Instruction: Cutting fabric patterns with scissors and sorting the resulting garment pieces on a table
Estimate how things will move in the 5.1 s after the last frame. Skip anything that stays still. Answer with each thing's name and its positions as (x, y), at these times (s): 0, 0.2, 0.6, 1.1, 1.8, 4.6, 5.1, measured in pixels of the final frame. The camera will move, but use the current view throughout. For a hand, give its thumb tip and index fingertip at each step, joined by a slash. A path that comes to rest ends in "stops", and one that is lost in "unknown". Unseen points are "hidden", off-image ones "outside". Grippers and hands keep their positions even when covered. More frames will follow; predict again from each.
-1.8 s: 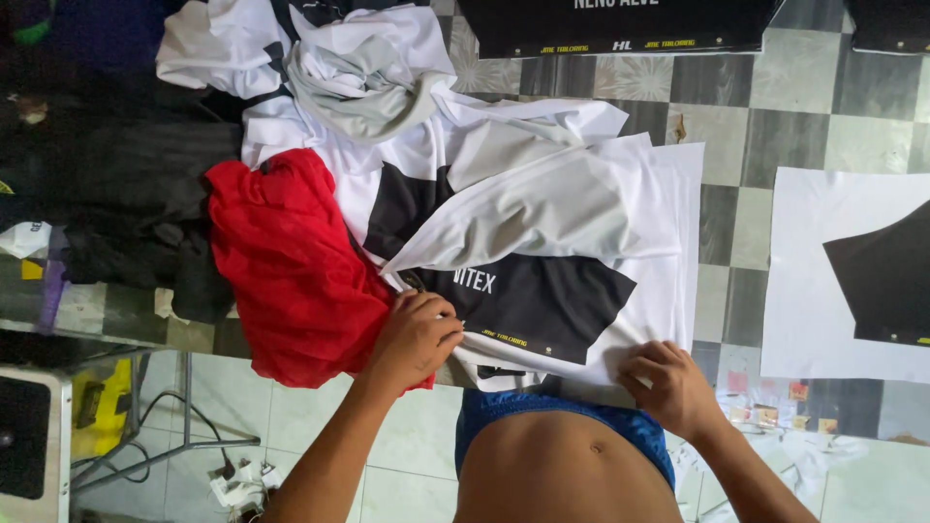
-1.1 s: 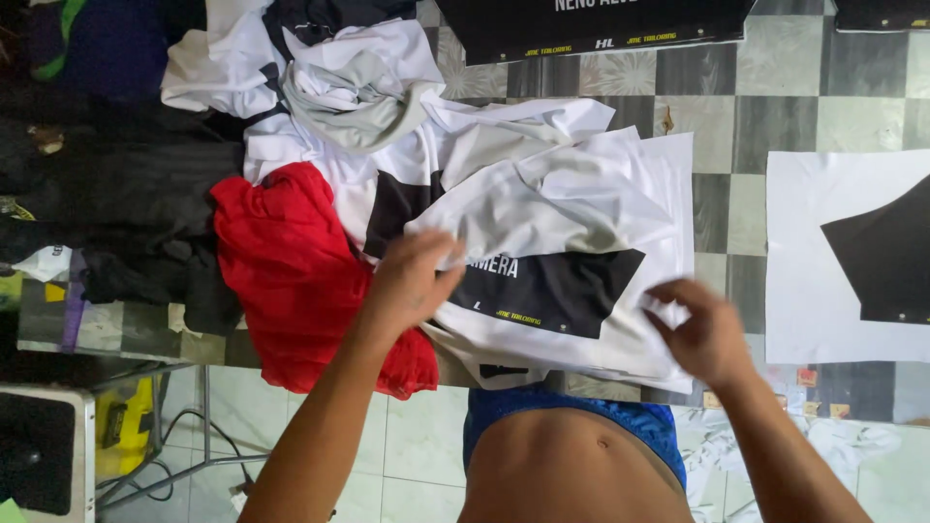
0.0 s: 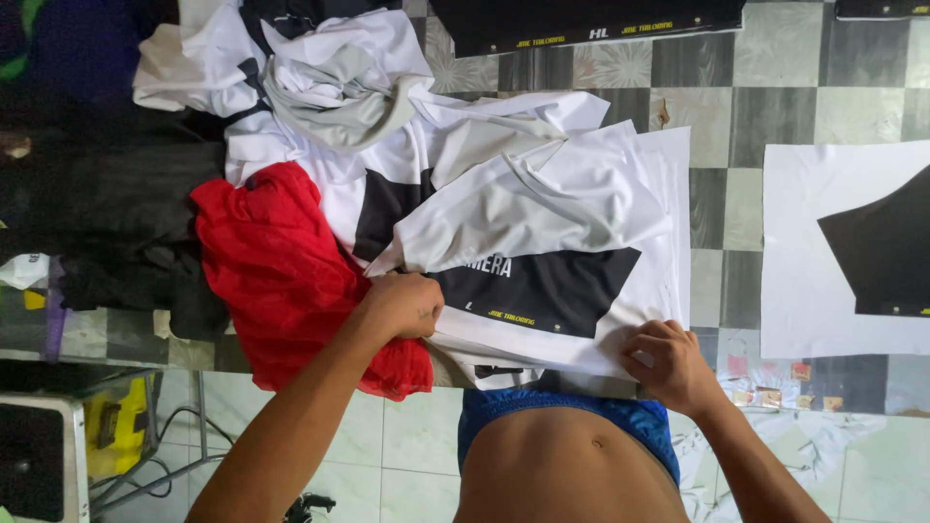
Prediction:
white fabric with black AMARA sleeve print: hidden hidden (498, 290) (504, 296) (578, 353) outside outside
white fabric with black MERA sleeve print: (530, 291) (528, 288) (521, 254) (521, 212) stops
left hand: (427, 318)/(429, 328) (432, 317)/(431, 327) (421, 214)/(421, 209) (468, 329)/(460, 325) (349, 355)/(359, 295) (868, 337)/(866, 331) (832, 366)/(827, 338)
right hand: (624, 365)/(625, 357) (616, 363)/(614, 351) (632, 323)/(633, 305) (629, 370)/(633, 369) outside/(929, 379) unknown

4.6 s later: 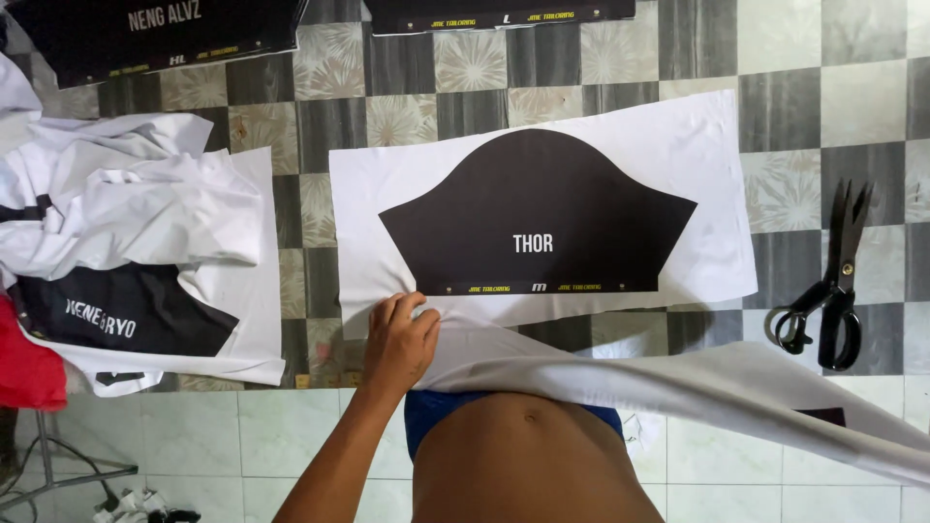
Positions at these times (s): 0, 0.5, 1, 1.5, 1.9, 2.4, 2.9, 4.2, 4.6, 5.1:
white fabric with black AMARA sleeve print: (668, 395) (625, 371) (562, 211) (529, 176) (526, 198) (528, 206) (529, 214) (528, 222) stops
left hand: (438, 322)/(435, 317) (337, 351)/(336, 327) (190, 172)/(179, 147) (281, 266)/(280, 250) (320, 259)/(312, 257) (317, 271)/(309, 267) (319, 285)/(311, 280) (315, 293)/(308, 287) (312, 295)/(303, 289) (314, 307)/(311, 299)

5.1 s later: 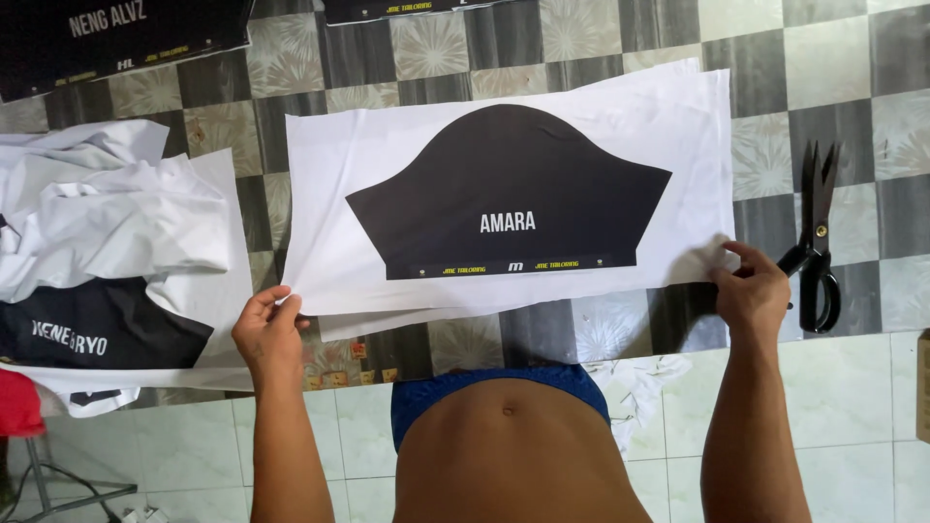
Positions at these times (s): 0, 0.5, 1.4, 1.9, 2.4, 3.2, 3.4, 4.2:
left hand: (294, 299)/(291, 291) (290, 303)/(285, 296) (344, 307)/(328, 287) (309, 216)/(300, 192) (308, 210)/(292, 191) (307, 307)/(301, 313) (305, 306)/(301, 316) (327, 294)/(304, 271)
right hand: (719, 276)/(723, 246) (717, 274)/(725, 246) (716, 272)/(726, 241) (718, 279)/(728, 248) (721, 278)/(732, 248) (719, 269)/(738, 238) (719, 263)/(739, 237) (761, 288)/(792, 288)

